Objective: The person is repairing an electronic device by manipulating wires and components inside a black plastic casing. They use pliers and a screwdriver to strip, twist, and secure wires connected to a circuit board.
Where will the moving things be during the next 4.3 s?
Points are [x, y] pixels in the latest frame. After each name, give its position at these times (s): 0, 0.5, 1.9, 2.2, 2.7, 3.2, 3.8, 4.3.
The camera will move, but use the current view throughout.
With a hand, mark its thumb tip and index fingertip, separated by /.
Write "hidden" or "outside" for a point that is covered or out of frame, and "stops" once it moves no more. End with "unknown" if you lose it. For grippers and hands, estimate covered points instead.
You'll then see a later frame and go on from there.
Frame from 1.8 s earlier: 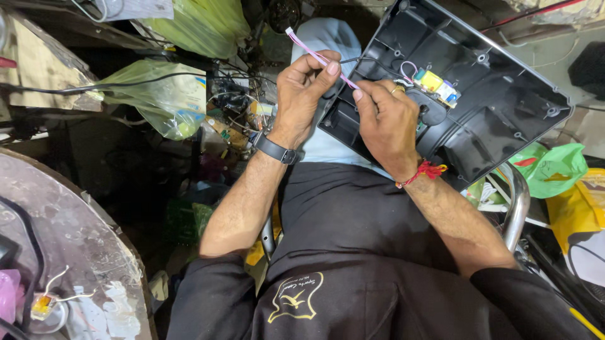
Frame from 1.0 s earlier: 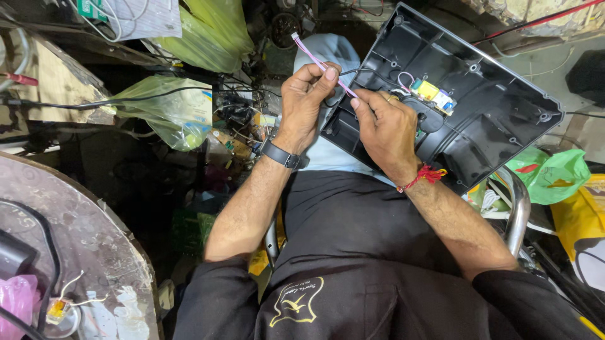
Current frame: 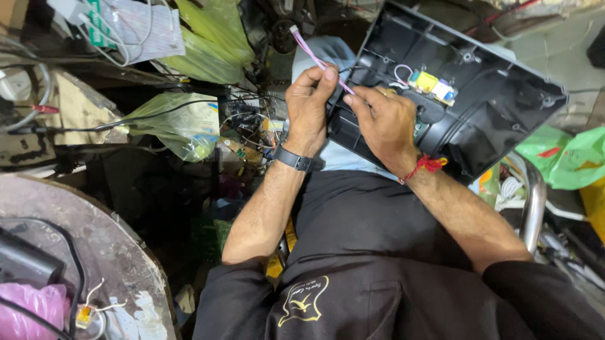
pink and white cable with white connector: [329, 72] [336, 83] [333, 80] [333, 81] [352, 72] [364, 56] [367, 55] [380, 52]
left hand: [336, 62]/[337, 58] [346, 79]/[344, 74] [347, 75]/[349, 72] [348, 74]/[351, 73] [351, 85]/[350, 64] [321, 75]/[319, 60] [290, 75]/[282, 42] [355, 123]/[349, 86]
right hand: [348, 97]/[354, 91] [351, 97]/[357, 93] [351, 96]/[360, 83] [351, 89]/[357, 82] [369, 82]/[374, 78] [391, 79]/[394, 76] [396, 78]/[400, 75] [408, 79]/[410, 74]

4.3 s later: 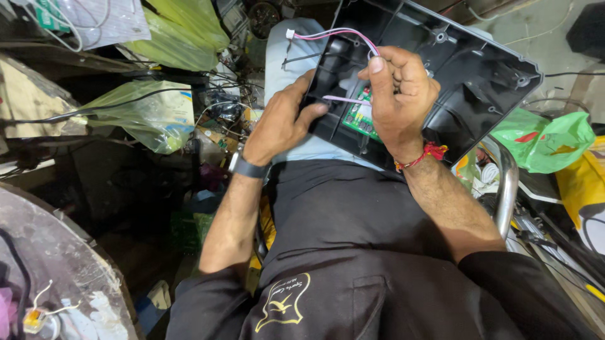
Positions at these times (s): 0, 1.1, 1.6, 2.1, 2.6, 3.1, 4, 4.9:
black plastic casing with circuit boards: [421, 80] [410, 94] [410, 96] [411, 96] [409, 97] [407, 98] [411, 90] [406, 89]
pink and white cable with white connector: [348, 30] hidden hidden hidden hidden hidden [458, 36] [416, 30]
left hand: [326, 108]/[320, 69] [319, 126]/[315, 83] [328, 124]/[316, 83] [338, 126]/[316, 83] [337, 126]/[316, 84] [336, 126]/[314, 83] [340, 126]/[315, 82] [346, 125]/[312, 80]
right hand: [377, 60]/[380, 54] [503, 35]/[496, 47] [477, 44]/[477, 50] [467, 46]/[468, 51] [466, 48]/[467, 46] [465, 47]/[465, 47] [460, 46]/[460, 44] [450, 48]/[450, 49]

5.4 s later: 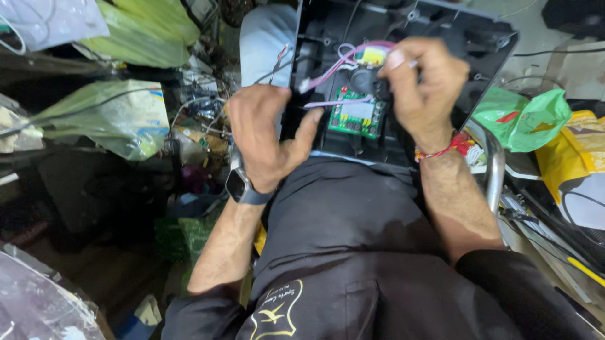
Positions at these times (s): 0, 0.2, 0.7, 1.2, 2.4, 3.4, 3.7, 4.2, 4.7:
pink and white cable with white connector: [352, 53] [347, 59] [335, 76] [299, 60] [309, 89] [307, 96] [311, 96] stops
short lilac circuit board ribbon wire: [336, 102] [336, 102] [336, 102] [311, 101] [347, 98] [344, 100] [343, 100] [346, 91] [350, 87]
left hand: [323, 108]/[291, 88] [347, 105]/[353, 76] [319, 83]/[317, 77] [292, 68]/[295, 62] [328, 97]/[315, 68] [334, 104]/[316, 57] [340, 103]/[316, 54] [343, 97]/[317, 54] [343, 93]/[320, 56]
right hand: [395, 53]/[397, 58] [362, 81]/[362, 76] [347, 101]/[351, 68] [325, 106]/[319, 92] [427, 63]/[422, 40] [352, 100]/[353, 81] [351, 97]/[359, 77] [355, 93]/[375, 72] [356, 90]/[381, 69]

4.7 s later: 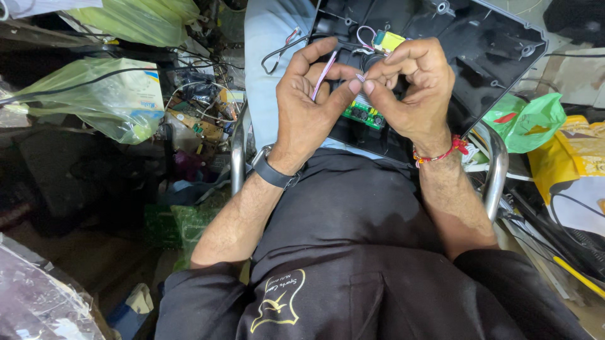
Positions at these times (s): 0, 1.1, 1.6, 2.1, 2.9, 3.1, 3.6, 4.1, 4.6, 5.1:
pink and white cable with white connector: [320, 81] [326, 83] [338, 85] [327, 86] [352, 82] [346, 65] [329, 94] [361, 76] [354, 65] [358, 71]
short lilac circuit board ribbon wire: [361, 77] [364, 79] [372, 70] [377, 76] [365, 84] [366, 85] [374, 75] stops
left hand: [354, 83]/[332, 43] [357, 85]/[333, 39] [363, 87]/[347, 50] [344, 85]/[339, 49] [348, 84]/[349, 87] [341, 69]/[345, 78] [324, 54]/[336, 64] [355, 81]/[354, 83] [349, 69]/[350, 77] [353, 74]/[352, 80]
right hand: [367, 80]/[395, 60] [369, 82]/[403, 53] [375, 73]/[413, 52] [380, 76]/[411, 53] [376, 83]/[389, 49] [376, 83]/[388, 53] [382, 75]/[393, 48] stops

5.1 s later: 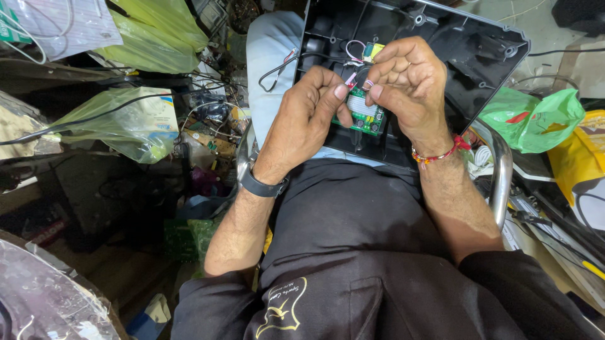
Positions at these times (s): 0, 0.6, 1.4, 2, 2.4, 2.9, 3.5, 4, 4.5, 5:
pink and white cable with white connector: [349, 83] [356, 91] [351, 90] [339, 89] [352, 91] [338, 93] [334, 84] [331, 108] [330, 105] [347, 92]
short lilac circuit board ribbon wire: [368, 85] [379, 86] [374, 91] [372, 99] [370, 86] [371, 86] [365, 85] [358, 91] [361, 92] [367, 85]
left hand: [343, 86]/[344, 92] [355, 96]/[353, 96] [347, 92]/[348, 94] [337, 83]/[339, 89] [351, 96]/[349, 100] [334, 80]/[337, 87] [333, 87]/[332, 88] [351, 102]/[345, 95] [349, 98]/[349, 89] [346, 94]/[351, 73]
right hand: [373, 84]/[382, 55] [361, 91]/[375, 57] [359, 95]/[391, 66] [358, 106]/[382, 73] [360, 91]/[384, 57] [359, 91]/[393, 65] [371, 84]/[385, 61] [361, 94]/[389, 53] [362, 97]/[389, 48] [368, 91]/[388, 51]

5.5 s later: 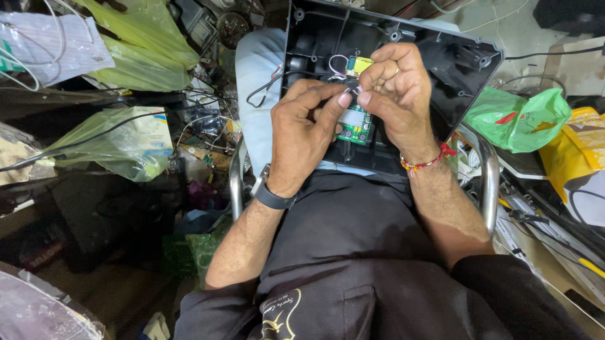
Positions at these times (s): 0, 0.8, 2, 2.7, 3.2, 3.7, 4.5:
pink and white cable with white connector: [348, 92] [355, 91] [365, 100] [375, 115] [380, 121] [385, 122] [380, 127]
short lilac circuit board ribbon wire: [357, 92] [360, 90] [365, 109] [376, 102] [379, 106] [386, 111] [378, 118]
left hand: [346, 99]/[346, 91] [351, 97]/[354, 91] [359, 102]/[360, 96] [371, 116]/[367, 108] [370, 122]/[375, 113] [372, 129]/[377, 116] [374, 131]/[373, 124]
right hand: [360, 95]/[377, 56] [361, 94]/[381, 59] [370, 87]/[383, 64] [387, 121]/[393, 116] [386, 123]/[390, 119] [395, 124]/[401, 125] [395, 128]/[403, 121]

